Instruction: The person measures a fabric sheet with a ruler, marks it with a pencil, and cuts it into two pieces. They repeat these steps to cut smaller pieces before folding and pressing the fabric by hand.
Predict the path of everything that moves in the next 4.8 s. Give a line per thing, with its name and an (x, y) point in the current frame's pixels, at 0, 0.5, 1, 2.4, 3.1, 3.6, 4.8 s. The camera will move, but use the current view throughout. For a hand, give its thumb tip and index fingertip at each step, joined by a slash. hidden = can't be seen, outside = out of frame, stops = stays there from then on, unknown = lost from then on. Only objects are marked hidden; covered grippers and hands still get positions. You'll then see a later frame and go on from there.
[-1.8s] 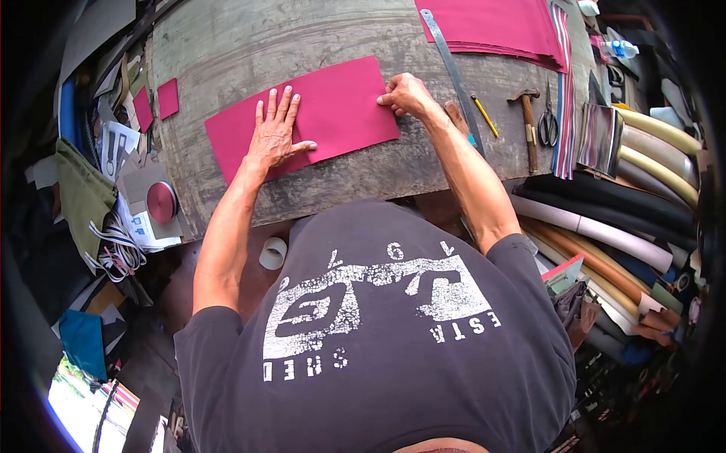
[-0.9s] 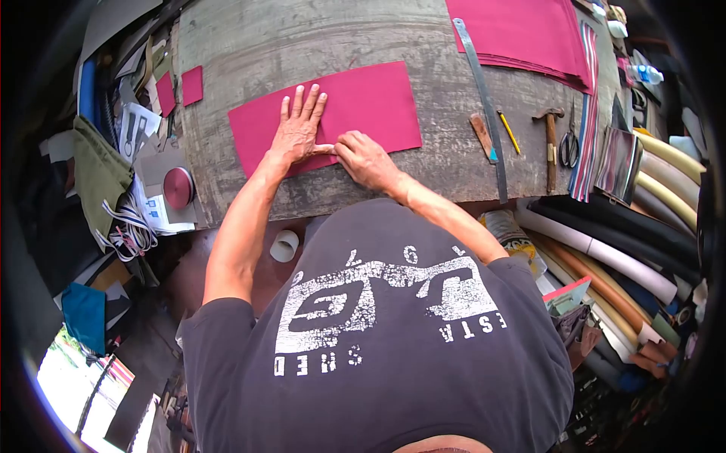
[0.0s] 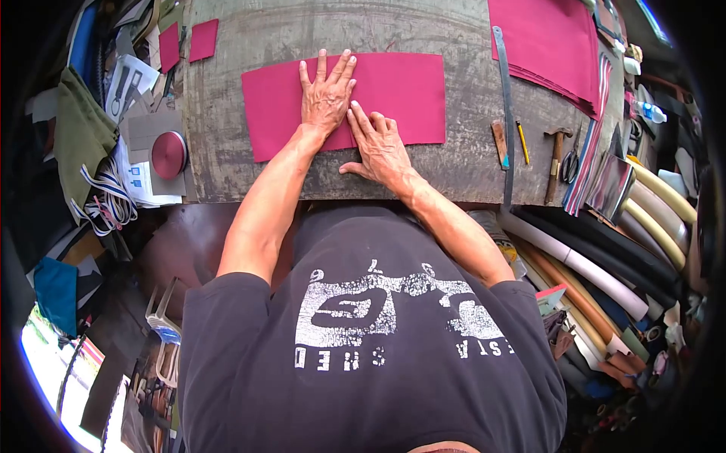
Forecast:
left hand: (352, 82)/(354, 59) (354, 81)/(352, 56) (357, 90)/(353, 61) (277, 99)/(274, 94) (257, 92)/(248, 92) (252, 94)/(249, 97) (250, 108)/(242, 107)
right hand: (344, 168)/(354, 112) (342, 188)/(351, 137) (348, 188)/(351, 135) (419, 110)/(437, 95) (434, 106)/(445, 97) (446, 92)/(449, 93) (399, 86)/(404, 63)

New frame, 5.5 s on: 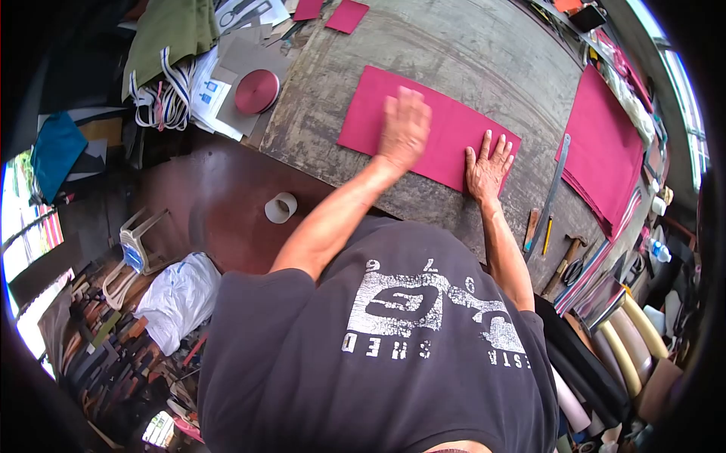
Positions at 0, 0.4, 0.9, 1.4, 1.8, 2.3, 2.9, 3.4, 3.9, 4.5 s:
long steel ruler: (550, 198) (550, 198) (550, 198) (550, 198) (550, 198) (550, 198) (547, 204) (434, 157) (423, 160) (423, 161)
wooden-handled cutting knife: (531, 229) (531, 229) (531, 229) (532, 224) (529, 218) (531, 245) (528, 251) (419, 218) (389, 227) (390, 227)
left hand: (428, 126)/(424, 104) (412, 130)/(405, 98) (394, 123)/(387, 91) (619, 246)/(635, 241) outside outside (468, 123)/(486, 117) (431, 123)/(444, 109) (435, 121)/(445, 103) (435, 127)/(447, 103)
right hand: (467, 149)/(490, 131) (466, 149)/(490, 131) (434, 177)/(449, 153) (524, 241)/(536, 234) (529, 228)/(538, 222) (528, 246)/(539, 246) (526, 252)/(528, 253) (412, 215)/(414, 215) (389, 230)/(417, 208) (392, 231)/(420, 208)

